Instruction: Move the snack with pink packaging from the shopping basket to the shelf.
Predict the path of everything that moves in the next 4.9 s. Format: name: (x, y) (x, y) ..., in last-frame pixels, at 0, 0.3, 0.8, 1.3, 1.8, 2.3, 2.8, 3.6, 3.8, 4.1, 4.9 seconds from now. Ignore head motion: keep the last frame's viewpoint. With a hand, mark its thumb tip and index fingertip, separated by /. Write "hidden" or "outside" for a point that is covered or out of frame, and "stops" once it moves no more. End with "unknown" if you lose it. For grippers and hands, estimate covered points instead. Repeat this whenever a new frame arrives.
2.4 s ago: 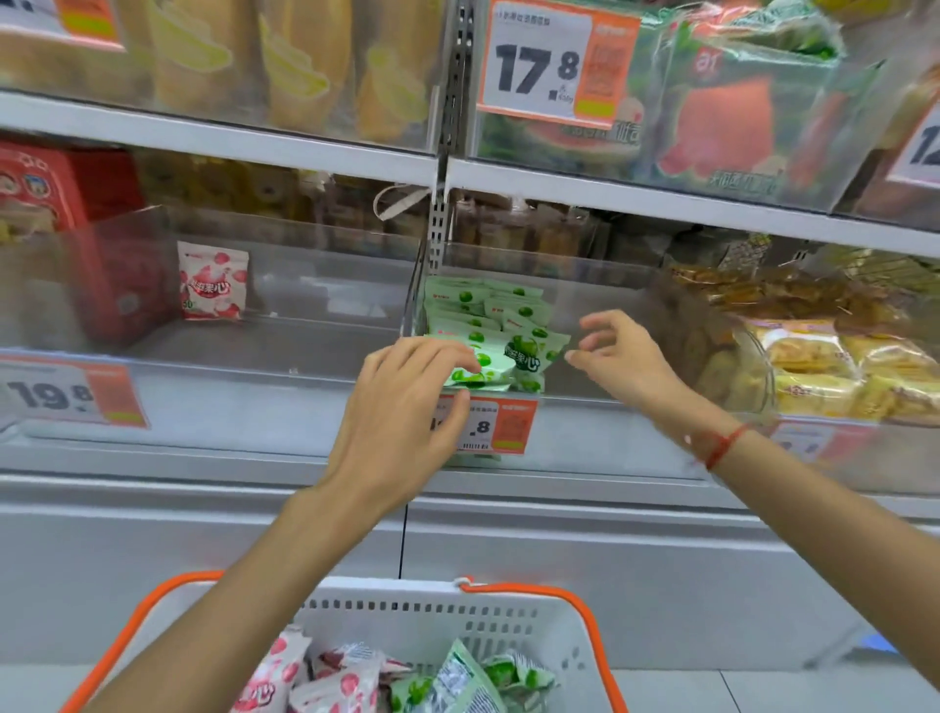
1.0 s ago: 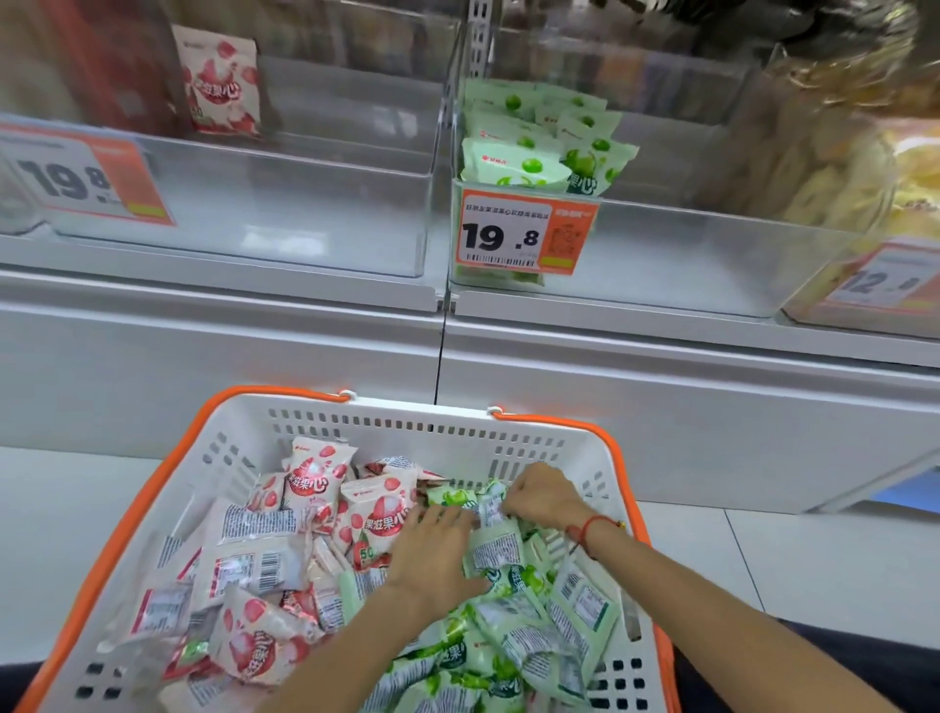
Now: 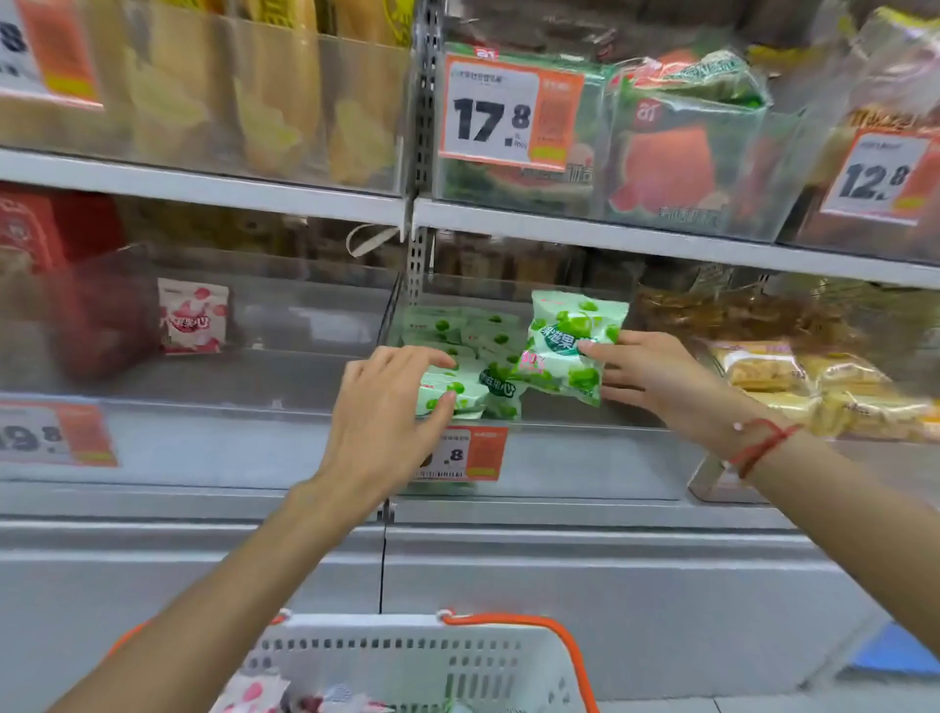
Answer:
green apple candy packet: (571, 345) (514, 384) (502, 379) (499, 383) (505, 381) (505, 381) (505, 381) hidden hidden hidden hidden
green apple candy packet: hidden hidden hidden hidden hidden hidden outside (451, 418) (475, 372) (545, 338) (493, 393)
left hand: (456, 391)/(455, 367) (448, 379)/(455, 387) (444, 380)/(450, 396) (451, 382)/(460, 385) (415, 500)/(427, 483) outside/(347, 701) outside/(405, 673) (435, 450)/(433, 440) (449, 396)/(444, 392) (532, 328)/(520, 323) (480, 381)/(479, 362)
right hand: (573, 350)/(568, 346) (515, 389)/(530, 387) (502, 379)/(512, 378) (488, 389)/(512, 393) (524, 407)/(523, 395) outside/(442, 710) (474, 686)/(488, 702) (478, 438)/(467, 422) (502, 433)/(522, 412) (554, 365)/(542, 341) (499, 404)/(516, 395)

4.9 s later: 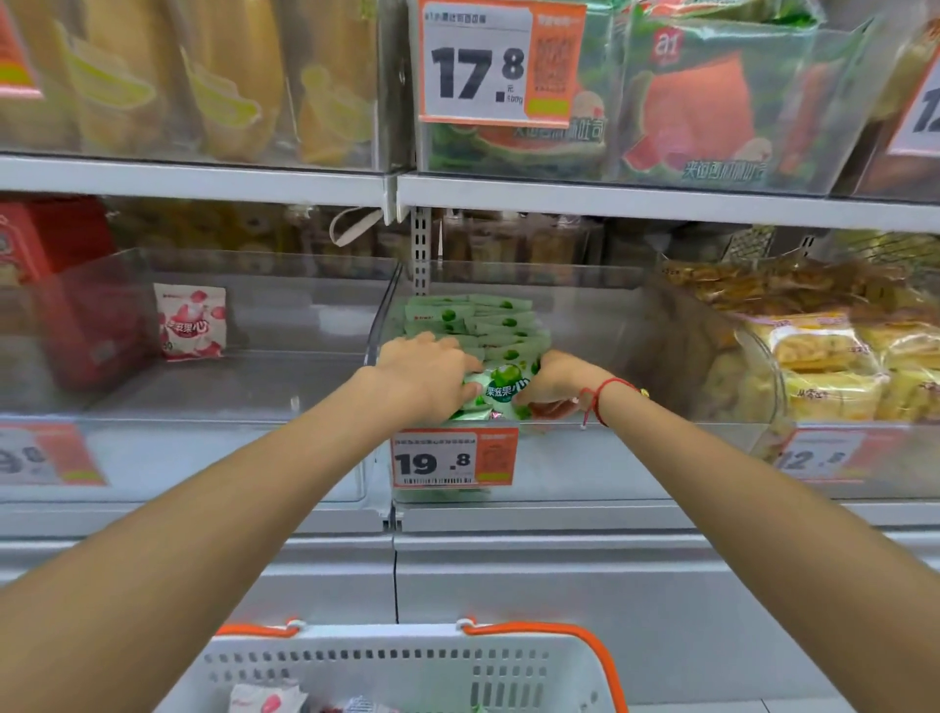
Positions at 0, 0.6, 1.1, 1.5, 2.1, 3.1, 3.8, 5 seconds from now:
green apple candy packet: hidden hidden hidden hidden (445, 617) (523, 386) (529, 405) (529, 405)
left hand: (487, 377)/(486, 355) (466, 393)/(472, 383) outside outside (433, 646)/(441, 637) (509, 349)/(500, 333) (484, 414)/(488, 395) outside
right hand: (511, 400)/(530, 389) (509, 430)/(510, 419) outside outside (458, 637)/(480, 612) (545, 387)/(558, 392) (535, 399)/(538, 394) outside

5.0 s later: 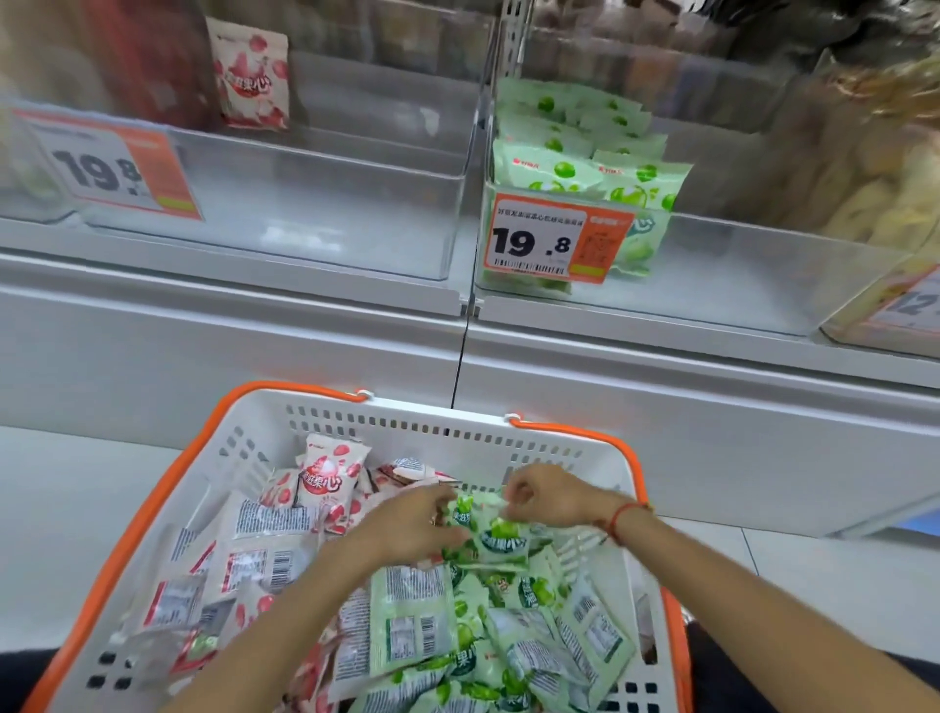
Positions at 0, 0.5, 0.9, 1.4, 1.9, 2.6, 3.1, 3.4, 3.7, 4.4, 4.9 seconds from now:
green apple candy packet: (496, 532) (627, 239) (697, 167) (643, 218) (640, 226) (640, 226) (640, 226) (640, 226) (640, 226) hidden hidden
green apple candy packet: (411, 616) (411, 616) (411, 616) (411, 616) (411, 616) (440, 556) (574, 384) (652, 198) (779, 49) (669, 224) (647, 249)
left hand: (471, 531)/(461, 491) (598, 258)/(582, 228) (685, 120)/(660, 111) (626, 141)/(616, 112) (472, 405)/(478, 394) (440, 512)/(436, 491) (517, 437)/(552, 372) (599, 208)/(579, 248) (741, 40)/(725, 79) (663, 198)/(670, 190) (625, 199)/(619, 190)
right hand: (496, 517)/(502, 515) (648, 231)/(624, 212) (702, 154)/(715, 138) (670, 191)/(704, 153) (526, 454)/(517, 450) (450, 542)/(462, 525) (576, 347)/(573, 369) (700, 205)/(643, 271) (725, 126)/(741, 89) (667, 206)/(659, 154) (641, 216)/(628, 203)

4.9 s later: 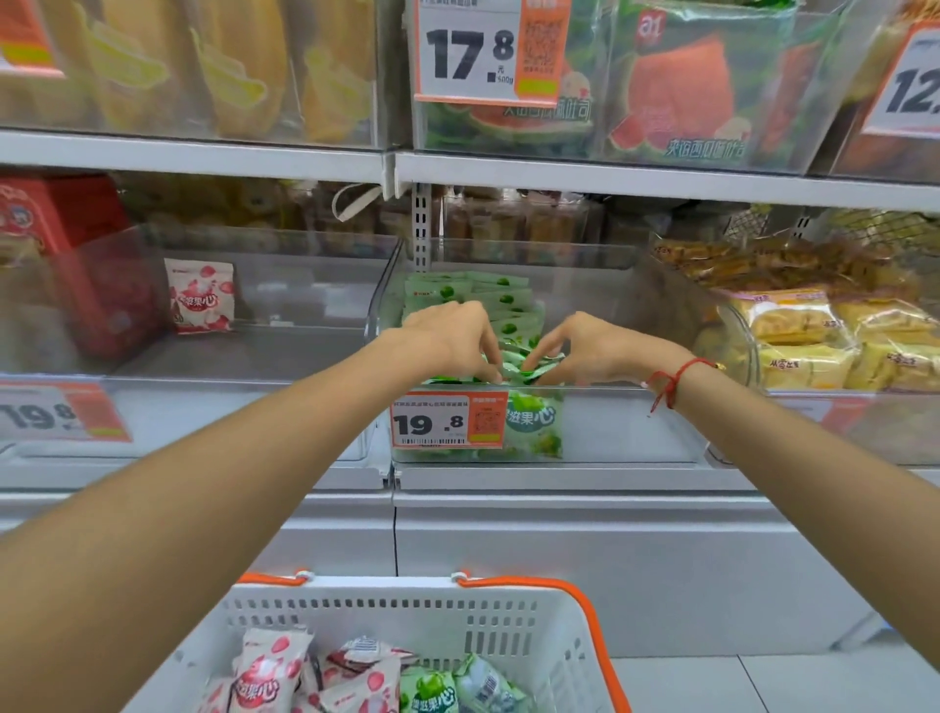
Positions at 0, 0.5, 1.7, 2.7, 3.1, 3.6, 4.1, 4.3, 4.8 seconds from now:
green apple candy packet: (427, 692) (427, 692) (421, 684) (597, 288) (554, 307) (548, 312) (548, 304) stops
left hand: (507, 372)/(504, 362) (474, 430)/(482, 424) (401, 670)/(380, 650) (516, 296)/(521, 277) (536, 305)/(530, 289) (533, 299)/(529, 273) (520, 361)/(529, 360) (468, 560)/(479, 554) outside
right hand: (526, 381)/(515, 370) (503, 465)/(495, 460) (429, 697)/(441, 654) (597, 289)/(610, 282) (552, 307)/(567, 310) (540, 313)/(571, 310) (553, 381)/(565, 374) (504, 610)/(496, 605) outside

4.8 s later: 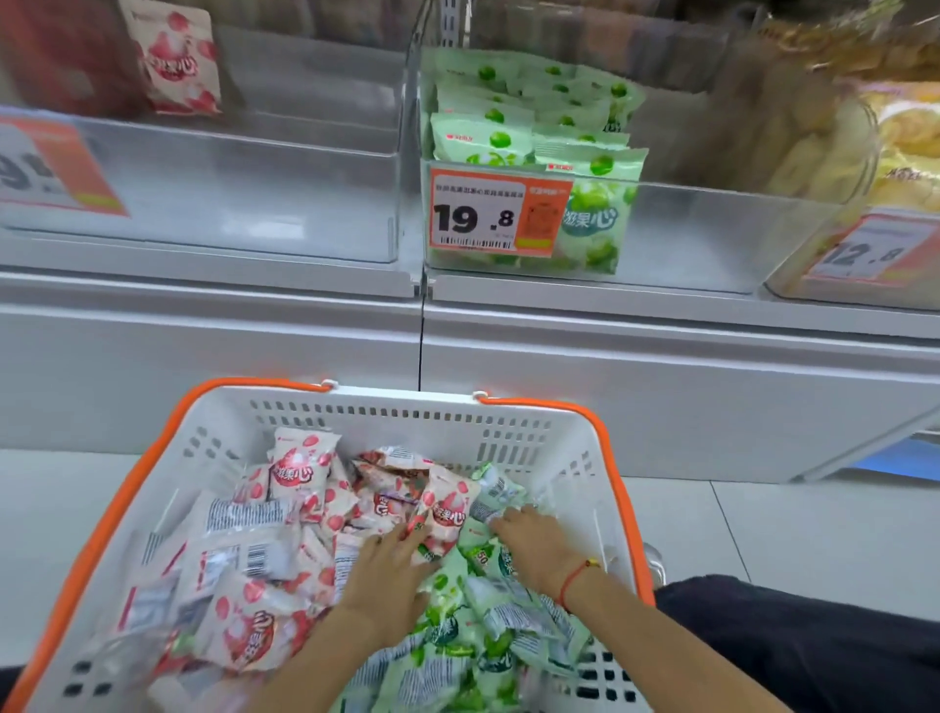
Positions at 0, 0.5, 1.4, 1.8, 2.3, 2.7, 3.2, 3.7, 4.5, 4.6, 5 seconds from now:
green apple candy packet: hidden (509, 512) (703, 78) (637, 124) (600, 121) (604, 126) (609, 136) (625, 110) stops
green apple candy packet: hidden hidden hidden hidden hidden hidden hidden (563, 463) (536, 497) (532, 489) (557, 327)
left hand: (434, 585)/(442, 549) (494, 517)/(486, 494) (641, 66)/(638, 83) (576, 120)/(577, 104) (576, 121)/(581, 98) (575, 121)/(581, 98) (578, 114)/(578, 86) (590, 212)/(593, 221) (516, 497)/(508, 491) (516, 490)/(509, 483) (533, 321)/(529, 325)
right hand: (530, 549)/(499, 518) (513, 489)/(498, 477) (702, 83)/(703, 88) (639, 123)/(660, 115) (620, 121)/(635, 42) (616, 133)/(619, 68) (618, 132)/(603, 107) (632, 249)/(637, 240) (546, 498)/(545, 480) (540, 501)/(544, 475) (570, 320)/(566, 292)

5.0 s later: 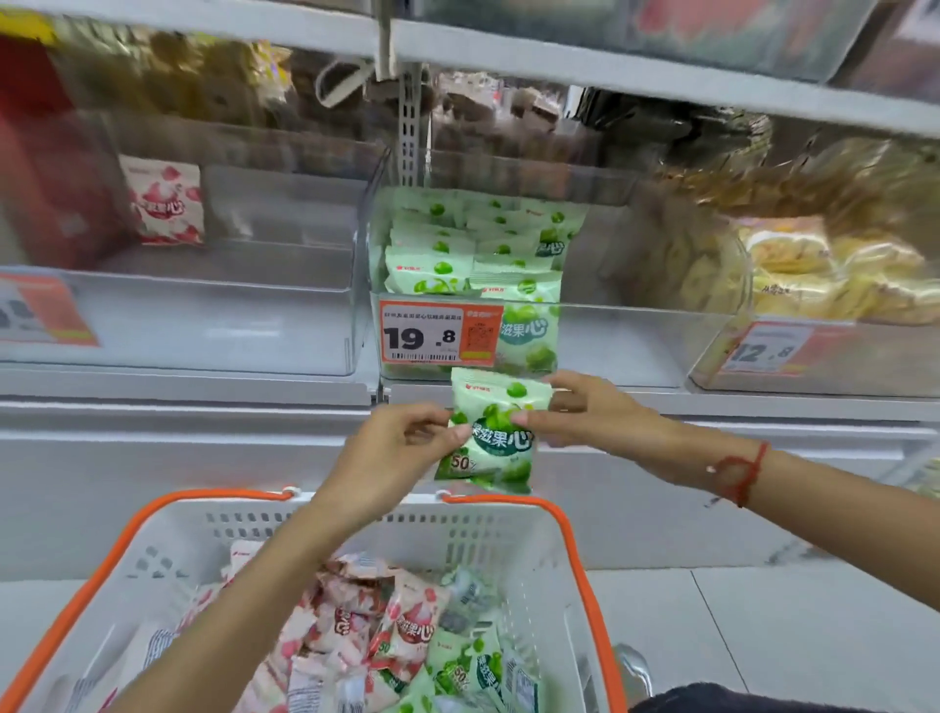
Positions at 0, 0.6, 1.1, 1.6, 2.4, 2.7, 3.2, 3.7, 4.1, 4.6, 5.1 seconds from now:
green apple candy packet: (493, 431) (604, 213) (558, 241) (555, 242) (557, 240) (557, 240) (557, 240) (557, 240) hidden hidden hidden
green apple candy packet: hidden hidden hidden hidden hidden outside (490, 584) (546, 404) (599, 274) (558, 251) (548, 247)
left hand: (477, 421)/(473, 427) (532, 241)/(532, 242) (527, 250)/(525, 253) (529, 235)/(520, 230) (423, 668)/(426, 642) outside/(436, 667) (469, 584)/(462, 556) (556, 383)/(531, 337) (586, 241)/(574, 240) (520, 257)/(516, 255) (520, 253)/(518, 253)
right hand: (510, 419)/(509, 391) (595, 220)/(613, 217) (553, 244)/(592, 205) (558, 255)/(549, 229) (472, 646)/(490, 628) outside/(458, 712) (511, 556)/(488, 544) (544, 410)/(543, 405) (601, 277)/(594, 248) (562, 257)/(570, 252) (547, 259)/(558, 256)

